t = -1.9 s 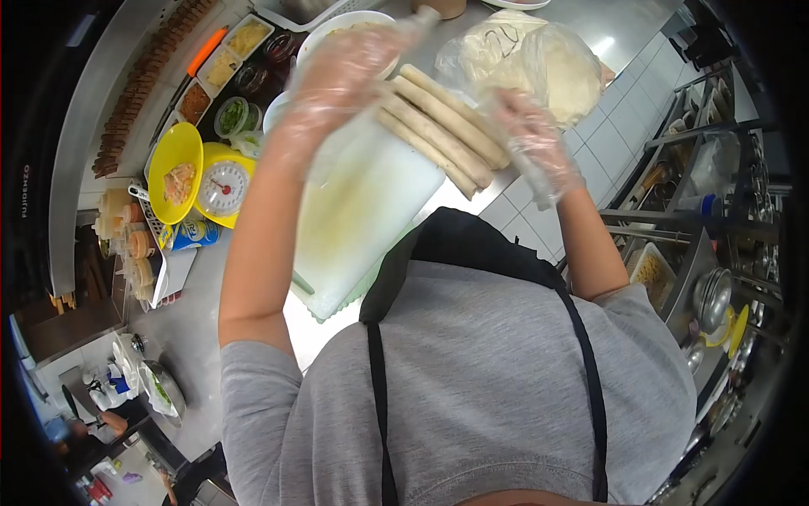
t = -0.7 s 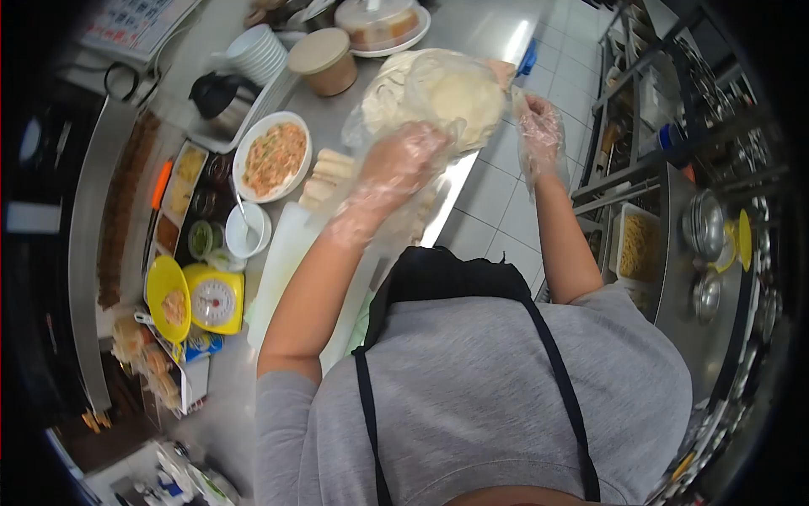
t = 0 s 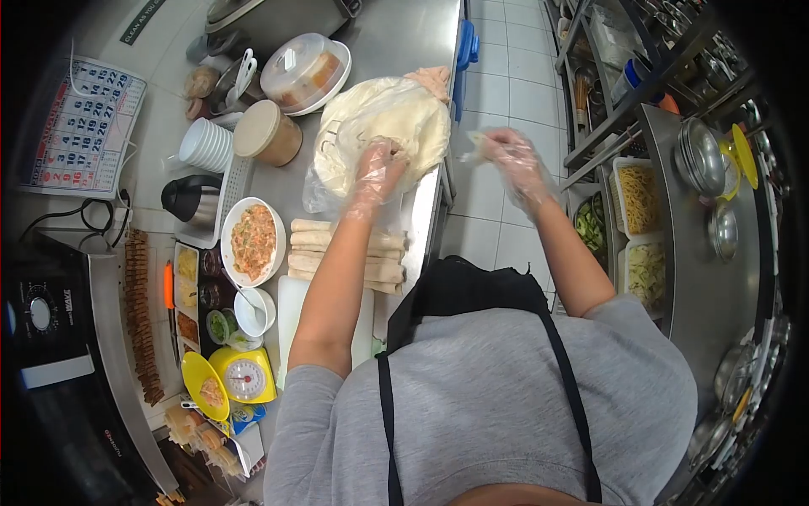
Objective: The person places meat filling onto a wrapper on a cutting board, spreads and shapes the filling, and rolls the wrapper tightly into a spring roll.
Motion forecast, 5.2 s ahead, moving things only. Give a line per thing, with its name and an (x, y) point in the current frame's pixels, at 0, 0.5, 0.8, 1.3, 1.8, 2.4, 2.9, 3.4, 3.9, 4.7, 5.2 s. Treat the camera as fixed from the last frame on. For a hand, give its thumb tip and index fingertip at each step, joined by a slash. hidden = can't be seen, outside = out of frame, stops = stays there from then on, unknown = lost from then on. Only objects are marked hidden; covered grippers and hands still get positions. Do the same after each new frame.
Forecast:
clear plastic bag of wrappers: (382, 133) (377, 133) (381, 136) (385, 138) (378, 139) (380, 135) (369, 150) stops
thin round spring roll wrapper: hidden hidden hidden hidden (383, 134) (376, 122) (376, 118) (264, 325) (305, 383) (331, 377) (280, 420)
left hand: (406, 162)/(399, 151) (405, 157)/(397, 147) (376, 138)/(366, 131) (371, 120)/(365, 107) (351, 130)/(343, 123) (332, 134)/(329, 122) (314, 145)/(302, 112) (233, 347)/(217, 326) (332, 428)/(319, 416) (295, 393)/(284, 389) (300, 453)/(287, 449)
right hand: (485, 142)/(485, 138) (417, 131)/(413, 125) (430, 124)/(430, 113) (388, 136)/(381, 122) (393, 135)/(388, 110) (381, 124)/(383, 113) (422, 122)/(429, 80) (301, 270)/(279, 258) (322, 326)/(307, 336) (328, 328)/(304, 311) (262, 364)/(252, 362)

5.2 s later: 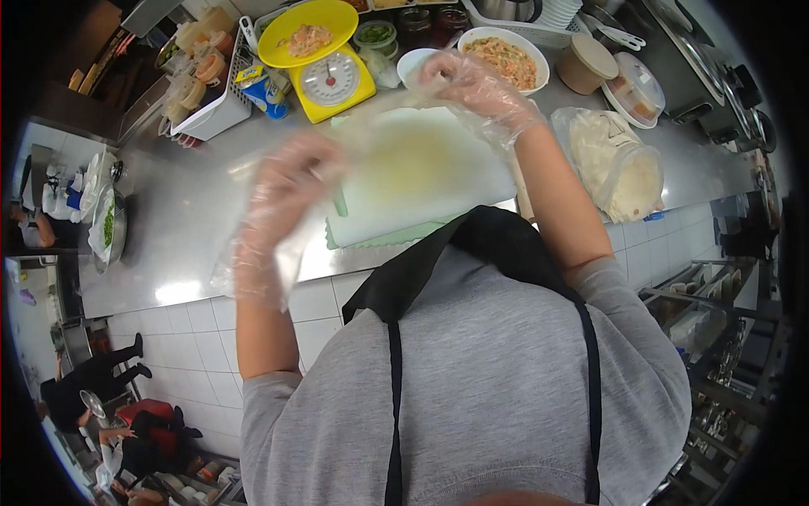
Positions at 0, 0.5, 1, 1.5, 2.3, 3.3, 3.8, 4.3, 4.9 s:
thin round spring roll wrapper: (386, 137) (391, 163) (396, 162) (386, 158) (407, 138) (409, 162) stops
portion of meat filling: (307, 39) (307, 39) (307, 39) (307, 39) (307, 39) (307, 39) (307, 39) (294, 45) (433, 153)
left hand: (348, 181)/(344, 158) (330, 150)/(315, 129) (341, 232)/(347, 203) (346, 209)/(340, 193) (339, 141)/(331, 124) (342, 144)/(338, 124) (351, 148)/(335, 118) (350, 148)/(340, 124) (351, 150)/(342, 126)
right hand: (434, 97)/(424, 84) (443, 141)/(450, 127) (441, 141)/(440, 112) (340, 184)/(322, 172) (453, 57)/(465, 59) (447, 112)/(446, 100) (306, 55)/(304, 19) (300, 68)/(287, 45) (421, 130)/(418, 111)

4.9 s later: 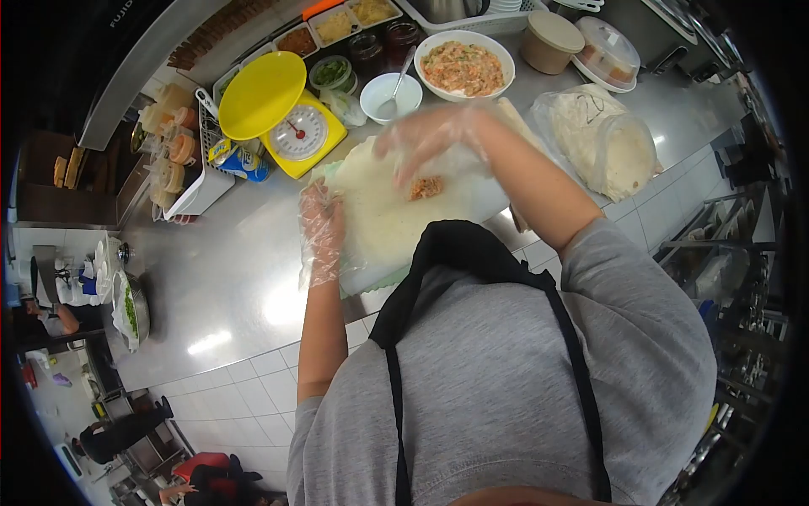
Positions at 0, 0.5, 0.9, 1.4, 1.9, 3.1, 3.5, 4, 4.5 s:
right hand: (395, 173)/(388, 151) (447, 74)/(443, 66) (483, 64)/(489, 58) (459, 68)/(455, 63) (493, 59)/(490, 52) (494, 57)/(499, 50) (504, 75)/(507, 70) (495, 69)/(501, 69) (501, 43)/(491, 40)

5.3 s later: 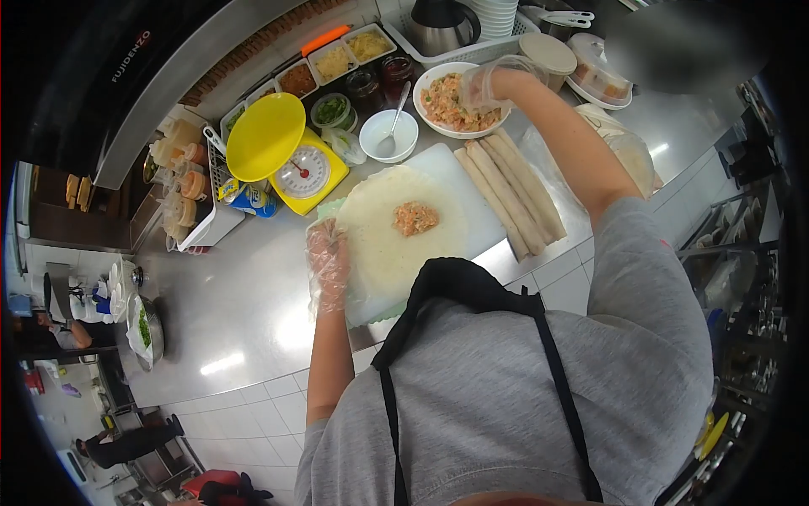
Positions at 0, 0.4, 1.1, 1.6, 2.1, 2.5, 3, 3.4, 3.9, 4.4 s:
portion of meat filling: hidden hidden hidden hidden hidden hidden (462, 120) (465, 93) (347, 71) (264, 129)
right hand: (479, 103)/(478, 100) (472, 99)/(473, 93) (482, 114)/(480, 103) (466, 132)/(469, 122) (448, 125)/(449, 115) (442, 126)/(441, 118) (461, 148)/(454, 136) (469, 98)/(461, 89) (345, 66)/(337, 58) (275, 118)/(263, 106)

